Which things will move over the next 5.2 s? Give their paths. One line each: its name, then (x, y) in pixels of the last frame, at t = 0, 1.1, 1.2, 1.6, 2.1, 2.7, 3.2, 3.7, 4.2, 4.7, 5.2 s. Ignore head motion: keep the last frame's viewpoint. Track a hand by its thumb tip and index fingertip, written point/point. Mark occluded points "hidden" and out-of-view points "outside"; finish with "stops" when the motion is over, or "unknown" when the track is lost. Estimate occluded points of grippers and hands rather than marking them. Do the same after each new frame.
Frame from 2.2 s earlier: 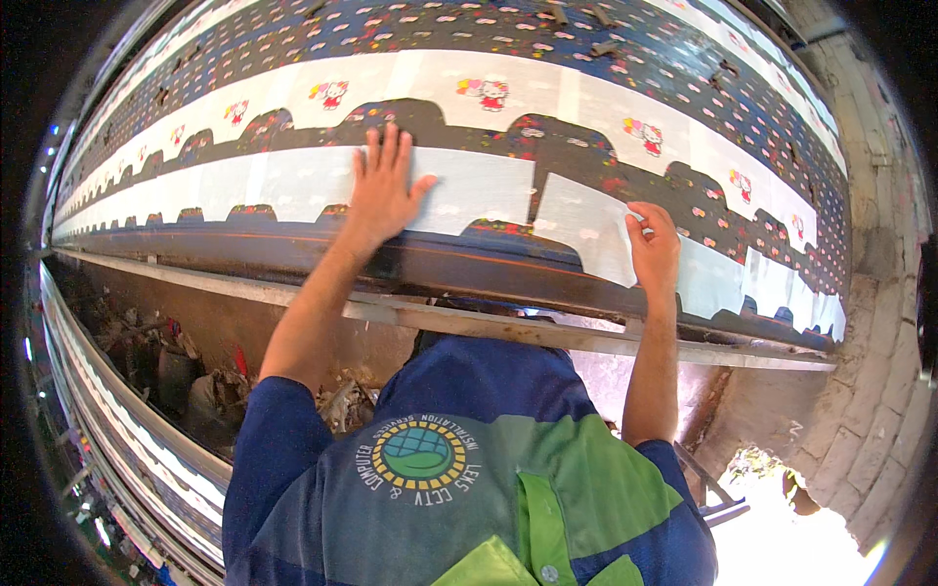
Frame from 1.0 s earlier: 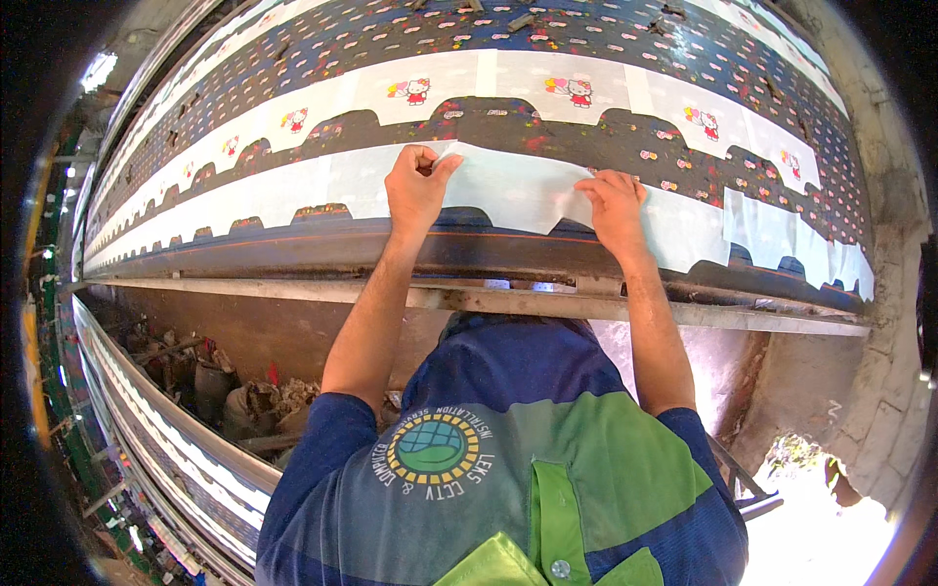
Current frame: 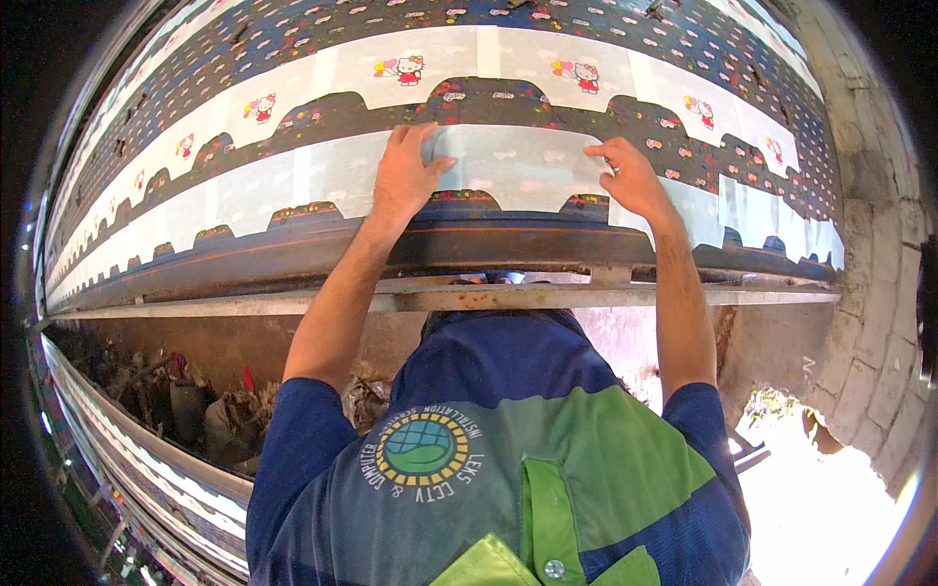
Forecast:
light blue fabric panel: (686, 214) (666, 216) (663, 213) (676, 214) (735, 220) (662, 184) (661, 178) (685, 185) stops
light blue fabric panel: (752, 214) (752, 214) (752, 214) (752, 214) (752, 214) (752, 214) (752, 214) (752, 214) (750, 215) (779, 204) (748, 206)
left hand: (449, 160)/(433, 127) (625, 207)/(620, 164) (621, 195)/(621, 168) (621, 184)/(623, 175) (700, 272)/(708, 253) (584, 151)/(569, 143) (584, 142)/(565, 133) (644, 175)/(619, 126) (707, 184)/(707, 174) (750, 174)/(745, 169) (681, 158)/(667, 153)
right hand: (608, 177)/(588, 153) (658, 193)/(652, 165) (682, 201)/(676, 182) (700, 222)/(692, 215) (728, 187)/(725, 180) (700, 198)/(700, 182) (696, 199)/(698, 181) (715, 207)/(715, 191) (767, 211)/(765, 206) (771, 193)/(767, 189) (756, 212)/(756, 194)

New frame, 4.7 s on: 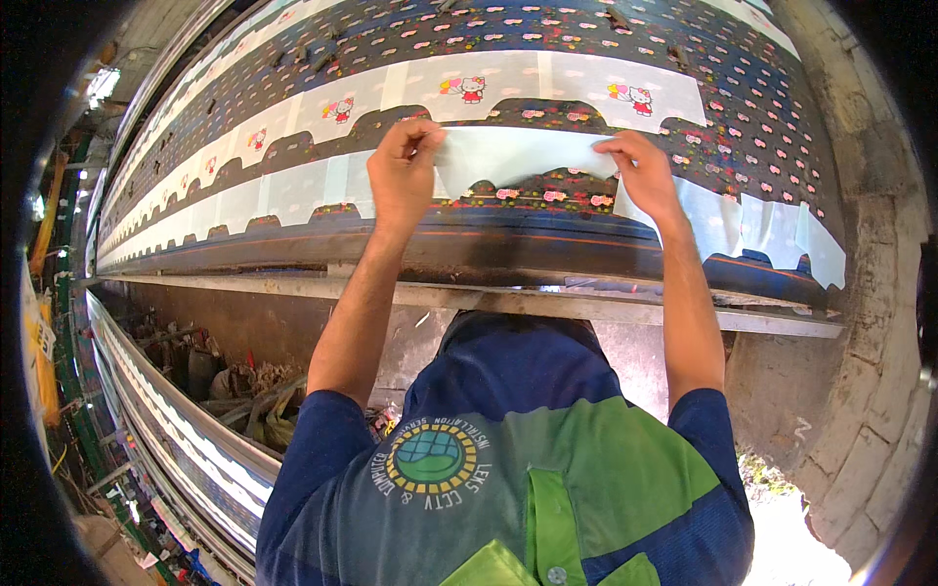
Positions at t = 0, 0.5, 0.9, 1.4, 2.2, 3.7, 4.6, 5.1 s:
light blue fabric panel: (520, 154) (513, 176) (511, 173) (544, 173) stops
light blue fabric panel: (709, 221) (709, 221) (709, 221) (709, 221) (684, 215) (687, 184) (826, 230) (826, 230)
left hand: (443, 134)/(437, 131) (442, 148)/(435, 148) (448, 147)/(442, 149) (515, 175)/(486, 133) (607, 163)/(604, 153) (572, 145)/(566, 138) (730, 209)/(726, 185) (771, 198)/(778, 193)
right hand: (613, 155)/(600, 151) (602, 190)/(600, 165) (602, 185)/(601, 163) (636, 197)/(635, 175) (715, 216)/(709, 211) (716, 205)/(711, 191) (793, 237)/(790, 225) (777, 217)/(770, 221)

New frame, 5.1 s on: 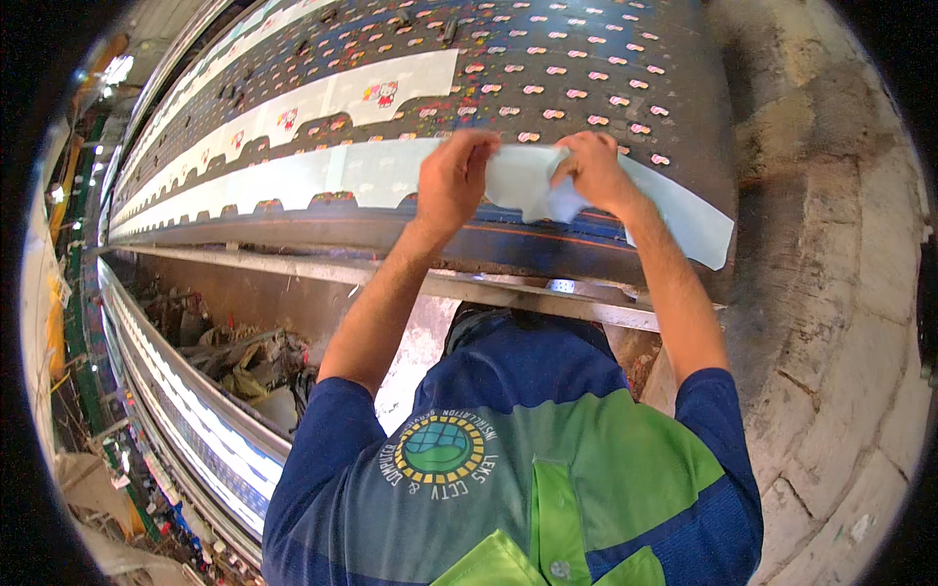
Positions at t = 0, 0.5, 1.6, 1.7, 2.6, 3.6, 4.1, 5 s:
light blue fabric panel: (525, 179) (488, 178) (507, 173) (508, 172) (493, 174) stops
light blue fabric panel: (690, 221) (690, 221) (690, 221) (690, 221) (666, 219) (649, 196) (653, 199) (668, 197)
left hand: (481, 146)/(487, 138) (393, 147)/(390, 142) (444, 134)/(439, 133) (443, 134)/(436, 128) (615, 153)/(609, 146) (575, 150)/(565, 142) (578, 152)/(568, 145) (741, 239)/(716, 188)
right hand: (574, 172)/(558, 179) (596, 183)/(586, 175) (594, 175)/(591, 154) (595, 175)/(594, 154) (708, 239)/(699, 231) (712, 206)/(709, 186) (713, 209)/(711, 188) (739, 246)/(734, 232)

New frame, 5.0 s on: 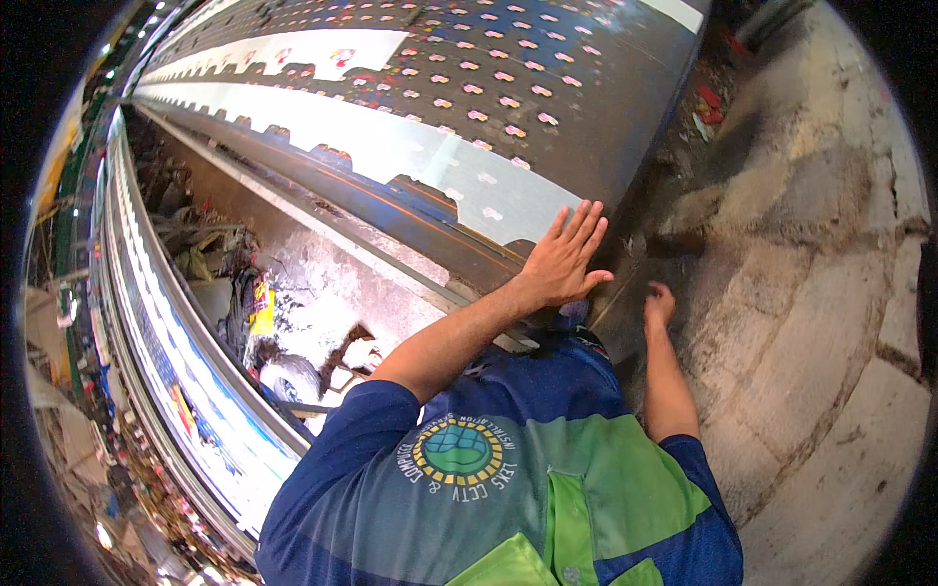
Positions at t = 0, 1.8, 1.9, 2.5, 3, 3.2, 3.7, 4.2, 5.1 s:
left hand: (604, 274)/(593, 214) (421, 149)/(400, 137) (421, 149)/(400, 138) (385, 185)/(371, 171) outside outside outside outside outside
right hand: (646, 294)/(646, 279) (698, 137)/(693, 141) (703, 137)/(698, 140) (728, 124)/(724, 127) (743, 90)/(739, 90) (742, 60)/(737, 61) outside outside outside

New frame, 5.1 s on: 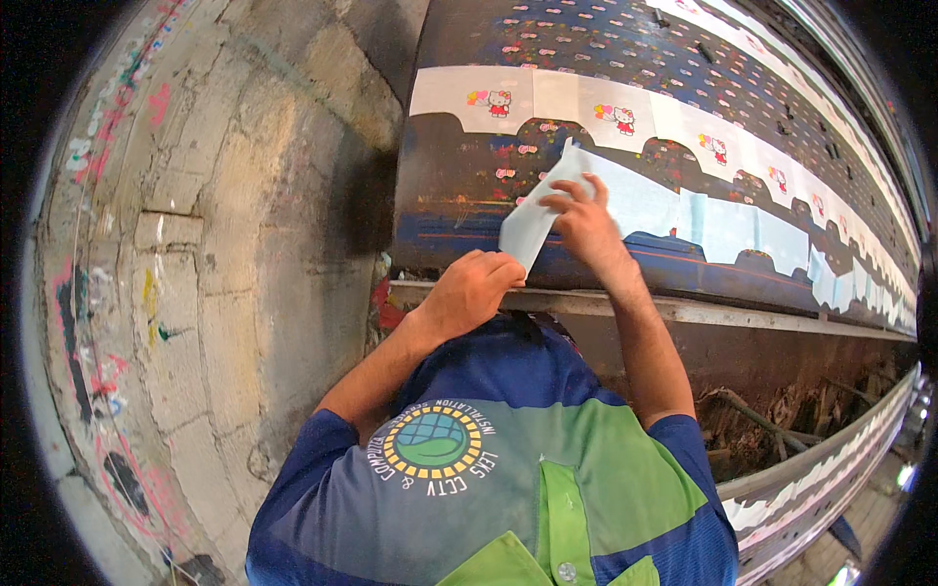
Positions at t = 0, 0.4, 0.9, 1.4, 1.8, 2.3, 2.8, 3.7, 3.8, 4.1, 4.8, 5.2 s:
light blue fabric panel: (533, 217) (493, 257) (501, 222) (476, 189) (476, 183) stops
light blue fabric panel: (636, 199) (636, 199) (636, 199) (636, 199) (636, 199) (636, 199) (636, 199) (709, 268) (705, 275) (624, 223) (608, 193) (616, 195)
left hand: (511, 282)/(515, 278) (416, 246)/(413, 240) (443, 207)/(438, 191) (410, 159)/(408, 154) (421, 177)/(405, 152) (418, 174)/(406, 148) (501, 183)/(474, 148) (702, 309)/(710, 309) (688, 299)/(695, 299) (537, 189)/(522, 180) (534, 164)/(513, 150) (572, 193)/(542, 154)
right hand: (558, 228)/(555, 229) (597, 241)/(581, 240) (584, 202)/(576, 195) (564, 197)/(558, 181) (560, 195)/(555, 172) (561, 191)/(553, 169) (555, 192)/(557, 166) (680, 242)/(673, 240) (689, 239)/(683, 236) (672, 223)/(665, 213) (667, 207)/(661, 190) (660, 206)/(655, 189)

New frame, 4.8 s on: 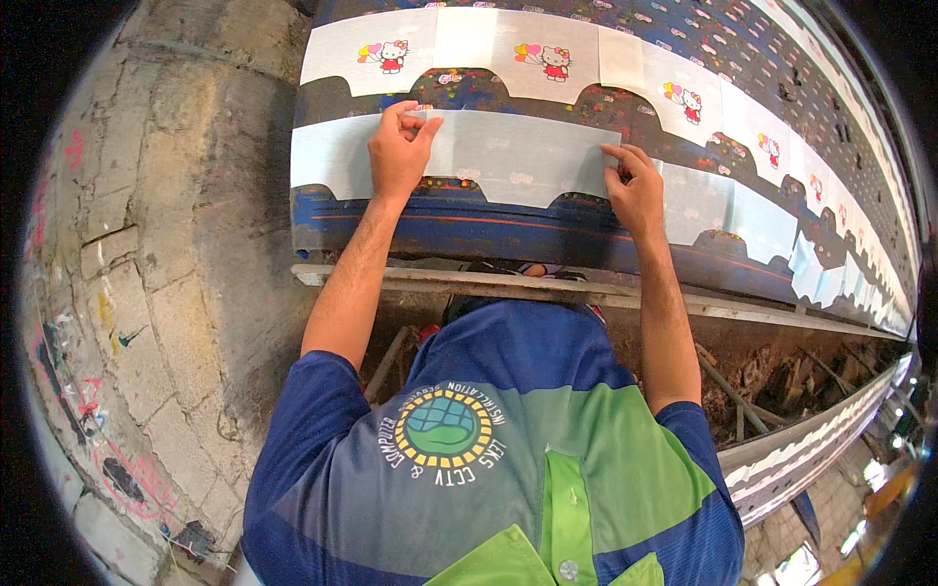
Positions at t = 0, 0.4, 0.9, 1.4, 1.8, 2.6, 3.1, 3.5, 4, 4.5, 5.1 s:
light blue fabric panel: (692, 202) (692, 202) (667, 199) (685, 223) (658, 184) (668, 187) stops
light blue fabric panel: (762, 224) (762, 224) (762, 224) (762, 224) (762, 224) (762, 224) (766, 222) (738, 215) (744, 223) (734, 208) (747, 213)
left hand: (437, 120)/(415, 104) (484, 151)/(446, 107) (617, 160)/(608, 139) (642, 230)/(640, 208) (569, 135)/(554, 130) (579, 139)/(562, 134) (702, 209)/(686, 165) (700, 176)/(694, 162) (717, 188)/(708, 179) (694, 171)/(681, 158) (743, 224)/(731, 182)
right hand: (611, 168)/(606, 145) (600, 166)/(597, 145) (704, 197)/(706, 182) (701, 194)/(704, 175) (709, 188)/(712, 184) (713, 189)/(718, 187) (732, 202)/(734, 185) (773, 220)/(780, 201) (773, 219)/(775, 211) (773, 210)/(775, 211) (792, 235)/(793, 219)

